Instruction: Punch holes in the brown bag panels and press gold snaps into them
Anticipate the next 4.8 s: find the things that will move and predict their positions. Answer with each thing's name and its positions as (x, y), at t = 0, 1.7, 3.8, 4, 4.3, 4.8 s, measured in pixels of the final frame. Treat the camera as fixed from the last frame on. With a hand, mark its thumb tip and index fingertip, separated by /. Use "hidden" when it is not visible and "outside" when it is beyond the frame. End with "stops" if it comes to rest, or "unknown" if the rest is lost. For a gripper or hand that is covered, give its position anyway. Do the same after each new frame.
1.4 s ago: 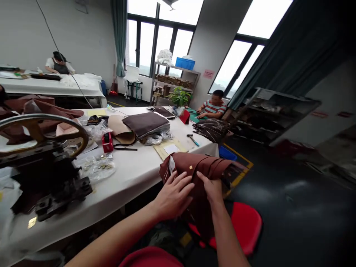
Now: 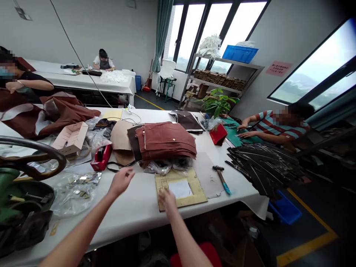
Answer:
tan cardboard sheets: hidden (30, 242) outside (190, 241) (182, 195) (188, 191)
right hand: (161, 187)/(164, 185) (46, 246)/(50, 241) outside outside (176, 222)/(175, 223) (190, 180)/(187, 176)

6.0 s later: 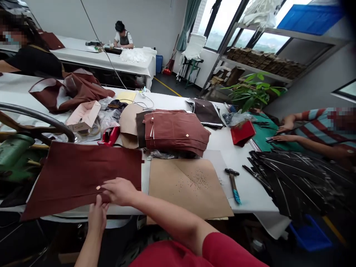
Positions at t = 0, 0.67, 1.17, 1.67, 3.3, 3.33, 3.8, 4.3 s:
thin metal hole punch: hidden hidden hidden hidden hidden hidden (150, 169) (170, 171)
brown bag panel: (83, 177) (119, 178) (119, 178) hidden hidden hidden hidden hidden
brown bag panel: (175, 128) (180, 127) (147, 144) (94, 183) stops
left hand: (102, 192)/(102, 193) (179, 149)/(179, 155) unknown
right hand: (101, 194)/(100, 189) (195, 142)/(191, 140) (176, 161)/(169, 151) (166, 172)/(163, 167) (52, 139)/(55, 139) (58, 142)/(61, 141) (159, 163)/(157, 160) (200, 147)/(195, 142)

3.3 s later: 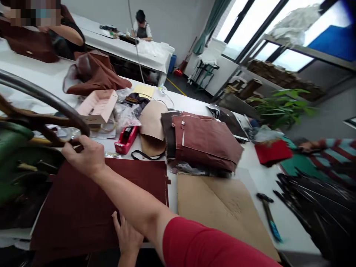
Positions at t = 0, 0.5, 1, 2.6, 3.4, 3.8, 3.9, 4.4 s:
ball-peen hammer with blue grip: (269, 215) (269, 215) hidden (269, 219) (258, 223) (245, 217) stops
thin metal hole punch: hidden (193, 197) (212, 199) (236, 232) (185, 220) hidden hidden hidden
brown bag panel: (207, 137) (207, 137) (212, 141) (242, 235) (227, 226) (158, 221) (168, 254) (168, 254)
right hand: (72, 146)/(75, 143) (209, 192)/(205, 186) (268, 176)/(254, 166) (288, 251)/(293, 237) (280, 257)/(269, 236) (272, 249)/(256, 224) (272, 248)/(254, 224) (275, 248)/(256, 223)

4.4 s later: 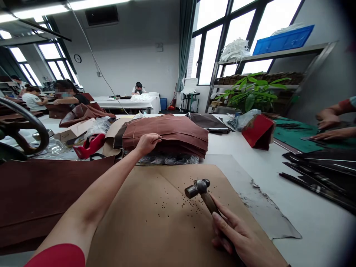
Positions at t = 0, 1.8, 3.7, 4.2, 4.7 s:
ball-peen hammer with blue grip: (210, 205) (223, 217) hidden (207, 223) hidden
brown bag panel: (166, 129) (161, 206) (113, 150) (31, 203) (31, 203)
brown bag panel: hidden (159, 129) (159, 129) (159, 129) (166, 129)
left hand: (160, 141)/(158, 146) (171, 215)/(172, 217) (64, 153)/(73, 148) (132, 156)/(127, 162) (156, 138)/(160, 139)
right hand: (213, 212)/(207, 195) (223, 237)/(226, 200) unknown

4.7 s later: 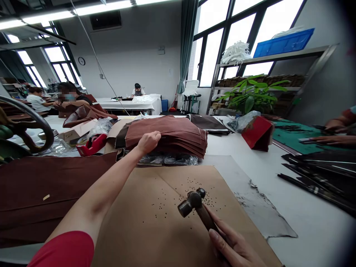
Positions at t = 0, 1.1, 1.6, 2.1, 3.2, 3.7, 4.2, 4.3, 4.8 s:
ball-peen hammer with blue grip: hidden (209, 227) hidden hidden (195, 238) (197, 236) (198, 233) (199, 232) (245, 247)
thin metal hole punch: hidden (159, 210) (174, 228) (108, 187) hidden hidden hidden hidden hidden
brown bag panel: (166, 128) (169, 226) (169, 226) (165, 222) (102, 179) (54, 198) stops
brown bag panel: hidden (167, 130) (167, 130) (167, 130) (167, 130) (166, 129) (167, 128) (168, 126) (162, 192)
left hand: (156, 138)/(160, 138) (167, 217)/(169, 222) (176, 237)/(173, 238) (116, 185)/(102, 194) (60, 154)/(59, 156) (157, 142)/(157, 143) (155, 132)/(157, 133) (154, 126)/(157, 127) (149, 221)/(144, 229)

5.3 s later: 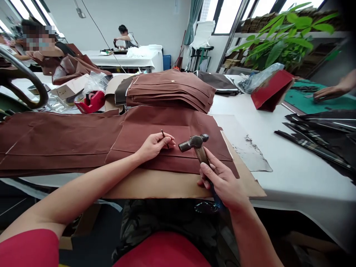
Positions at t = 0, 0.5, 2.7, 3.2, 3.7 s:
ball-peen hammer with blue grip: (203, 159) (245, 125) hidden hidden (200, 155)
thin metal hole punch: (164, 136) (170, 143) hidden hidden hidden
brown bag panel: (170, 141) (170, 141) hidden (63, 137) (63, 137)
brown bag panel: (170, 82) (170, 82) (170, 82) (174, 68) (174, 58)
left hand: (173, 138)/(174, 140) (175, 146)/(176, 151) unknown
right hand: (202, 164)/(203, 147) (213, 149)/(221, 120) unknown

